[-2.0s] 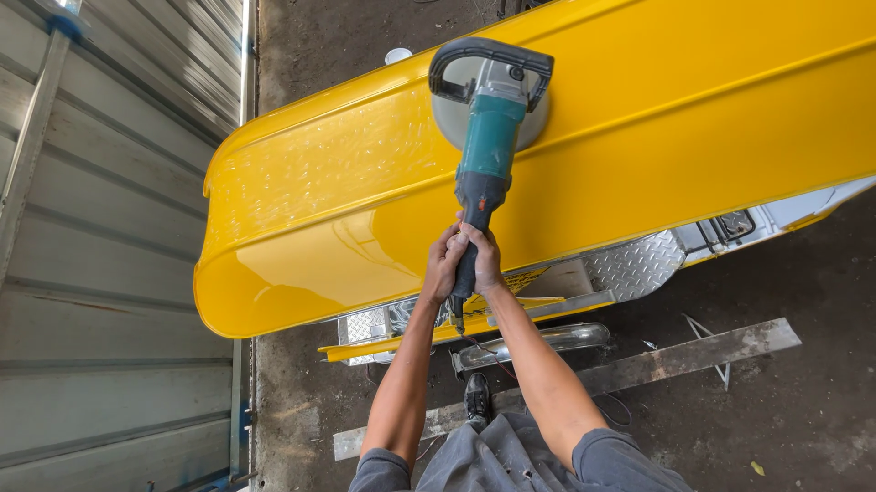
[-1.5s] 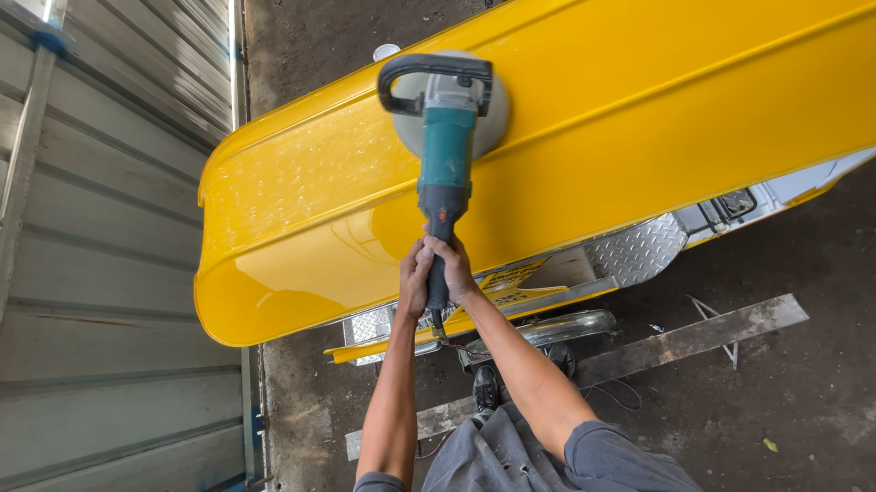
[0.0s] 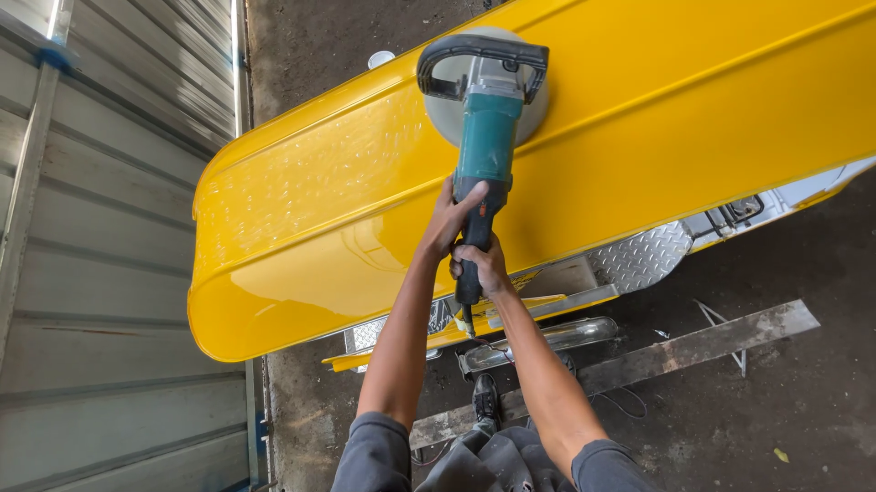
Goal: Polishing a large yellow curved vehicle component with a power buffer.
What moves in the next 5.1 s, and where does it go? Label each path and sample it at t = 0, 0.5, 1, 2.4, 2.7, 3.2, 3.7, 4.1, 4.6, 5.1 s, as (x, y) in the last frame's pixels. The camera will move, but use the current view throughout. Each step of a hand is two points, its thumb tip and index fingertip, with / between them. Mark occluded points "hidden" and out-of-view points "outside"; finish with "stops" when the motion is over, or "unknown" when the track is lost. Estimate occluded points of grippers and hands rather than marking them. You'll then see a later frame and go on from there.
teal and black corded power buffer: (487, 141) (478, 163) (422, 195) (512, 185) (484, 193) (394, 224) (390, 199) (426, 183) (382, 216) (397, 208)
left hand: (478, 185)/(472, 178) (488, 207)/(477, 194) (435, 241)/(427, 229) (521, 230)/(506, 215) (494, 238)/(481, 224) (411, 259)/(406, 254) (401, 208)/(414, 219) (415, 223)/(450, 225) (383, 274)/(373, 252) (389, 259)/(389, 236)
right hand: (460, 247)/(461, 239) (454, 269)/(454, 257) (412, 304)/(410, 286) (484, 286)/(479, 282) (463, 294)/(457, 291) (402, 326)/(398, 318) (402, 282)/(401, 280) (424, 249)/(421, 251) (389, 296)/(386, 301) (399, 285)/(397, 285)

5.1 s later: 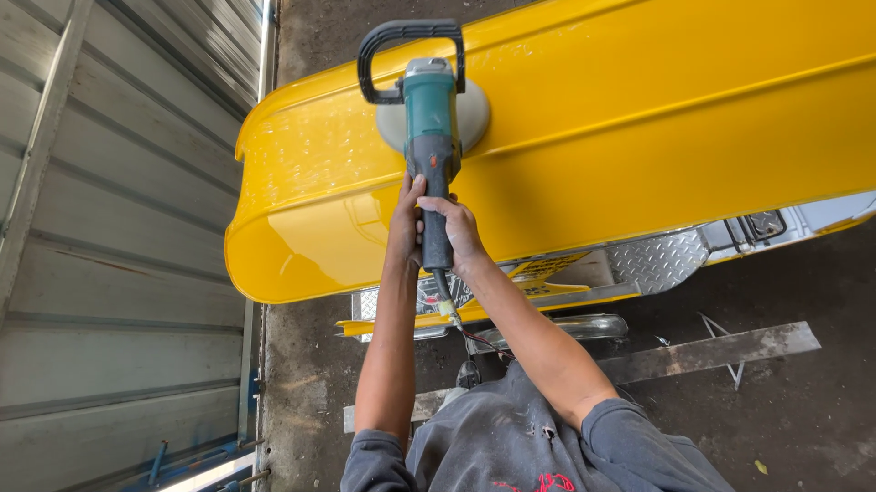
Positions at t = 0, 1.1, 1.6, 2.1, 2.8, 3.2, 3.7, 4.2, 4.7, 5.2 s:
teal and black corded power buffer: (431, 127) (409, 141) (413, 127) (423, 122) (403, 119) (472, 76) (496, 62) (424, 73) (404, 94) (400, 104)
left hand: (417, 178)/(417, 163) (399, 192)/(400, 176) (403, 166)/(409, 163) (403, 155)/(416, 174) (394, 149)/(407, 164) (461, 122)/(480, 142) (483, 108)/(499, 125) (417, 132)/(438, 140) (402, 151)/(422, 159) (392, 171)/(411, 172)
right hand: (425, 199)/(422, 203) (402, 210)/(398, 221) (411, 183)/(407, 190) (413, 170)/(410, 179) (403, 164)/(401, 175) (473, 123)/(467, 127) (497, 98)/(494, 104) (431, 117)/(431, 127) (413, 138)/(409, 144) (404, 155)/(402, 161)

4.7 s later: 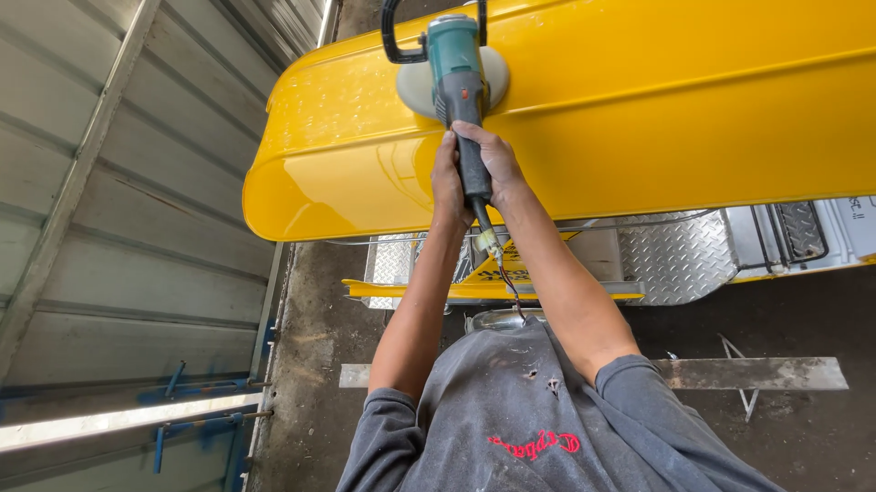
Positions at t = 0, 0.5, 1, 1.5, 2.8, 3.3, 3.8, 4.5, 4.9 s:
teal and black corded power buffer: (458, 77) (452, 86) (442, 87) (463, 72) (553, 43) (542, 46) (503, 38) (440, 56) (412, 73)
left hand: (446, 135)/(464, 146) (432, 154)/(450, 158) (435, 151)/(452, 152) (440, 138)/(457, 140) (542, 96)/(559, 105) (539, 97)/(540, 93) (513, 80)/(515, 75) (431, 113)/(454, 110) (410, 124)/(432, 119)
right hand: (460, 124)/(454, 129) (448, 139)/(444, 146) (448, 137)/(444, 145) (457, 126)/(450, 132) (562, 84)/(550, 91) (560, 85)/(545, 90) (522, 67)/(510, 71) (440, 99)/(438, 107) (421, 110)/(418, 120)

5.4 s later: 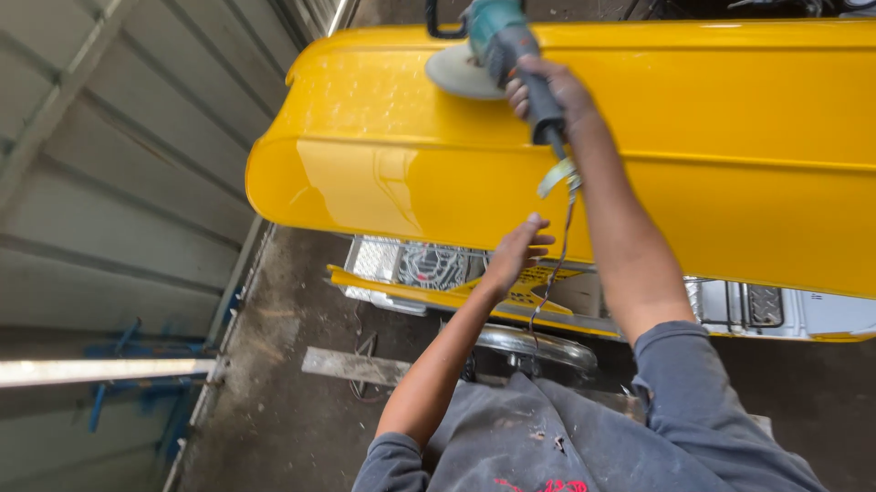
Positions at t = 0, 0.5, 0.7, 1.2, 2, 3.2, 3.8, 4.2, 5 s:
teal and black corded power buffer: (502, 41) (592, 39) (618, 34) (674, 29) (570, 59) (561, 90) (534, 79) (553, 71) (518, 80)
left hand: (531, 215)/(545, 218) (641, 245)/(613, 193) (666, 271)/(651, 226) (643, 260)/(648, 250) (575, 214)/(545, 187) (524, 146)/(539, 146) (507, 135)/(520, 141) (526, 127)/(538, 135) (504, 134)/(512, 147)
right hand: (524, 58)/(510, 76) (624, 1)/(598, 34) (658, 7)/(628, 37) (733, 8)/(698, 36) (576, 102)/(561, 113) (544, 141)/(535, 143) (529, 131)/(518, 134) (549, 122)/(537, 127) (527, 131)/(512, 140)

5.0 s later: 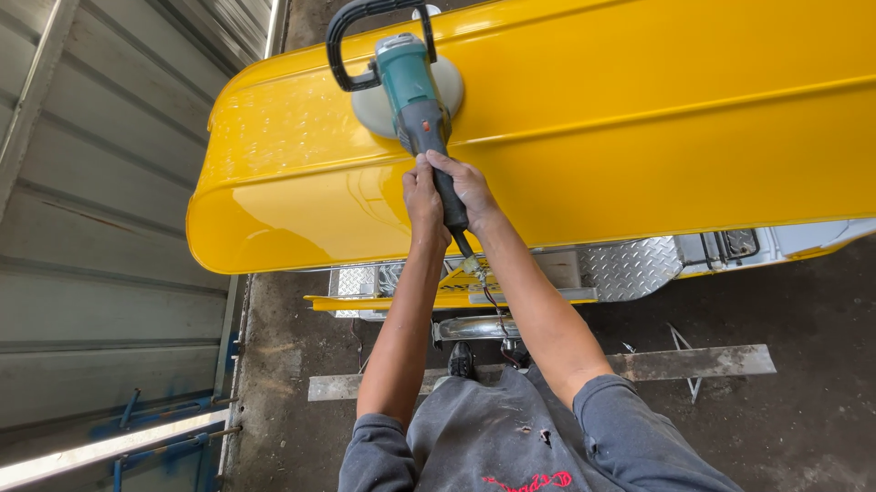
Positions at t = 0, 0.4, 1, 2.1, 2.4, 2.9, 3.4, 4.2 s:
teal and black corded power buffer: (415, 101) (519, 79) (518, 94) (520, 102) (495, 110) (414, 126) (399, 125) (454, 104)
left hand: (417, 156)/(431, 166) (496, 136)/(508, 145) (498, 165)/(497, 165) (490, 173)/(486, 169) (472, 183)/(470, 175) (409, 200)/(410, 196) (394, 195)/(398, 194) (436, 173)/(436, 176)
right hand: (434, 153)/(424, 162) (512, 133)/(499, 134) (494, 161)/(485, 158) (480, 177)/(479, 162) (462, 187)/(460, 171) (398, 207)/(396, 196) (385, 202)/(383, 195) (428, 179)/(424, 171)

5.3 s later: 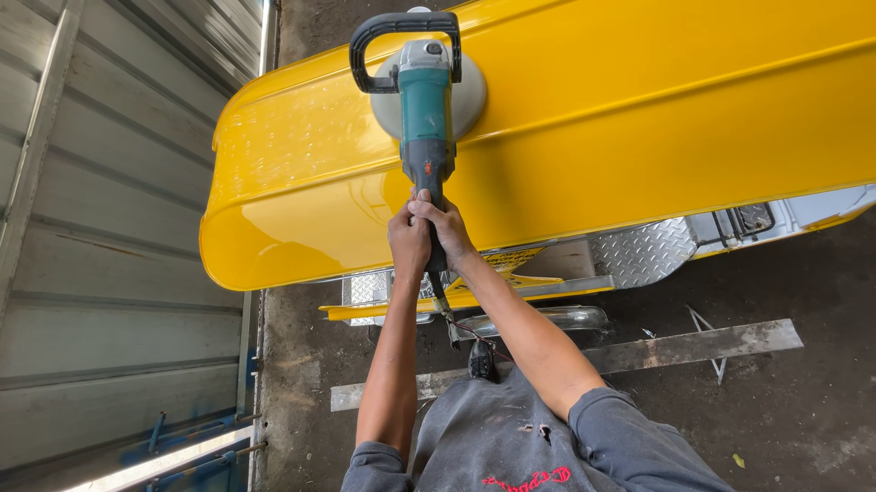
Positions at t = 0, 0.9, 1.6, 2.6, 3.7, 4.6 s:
teal and black corded power buffer: (426, 122) (431, 116) (444, 73) (517, 62) (446, 90) (497, 101)
left hand: (425, 195)/(426, 195) (426, 194)/(423, 189) (447, 124)/(462, 132) (507, 106)/(525, 122) (461, 140)/(475, 143) (515, 146)/(505, 151)
right hand: (417, 204)/(412, 198) (419, 200)/(413, 194) (456, 116)/(446, 133) (522, 99)/(509, 114) (470, 133)/(459, 145) (528, 142)/(507, 153)

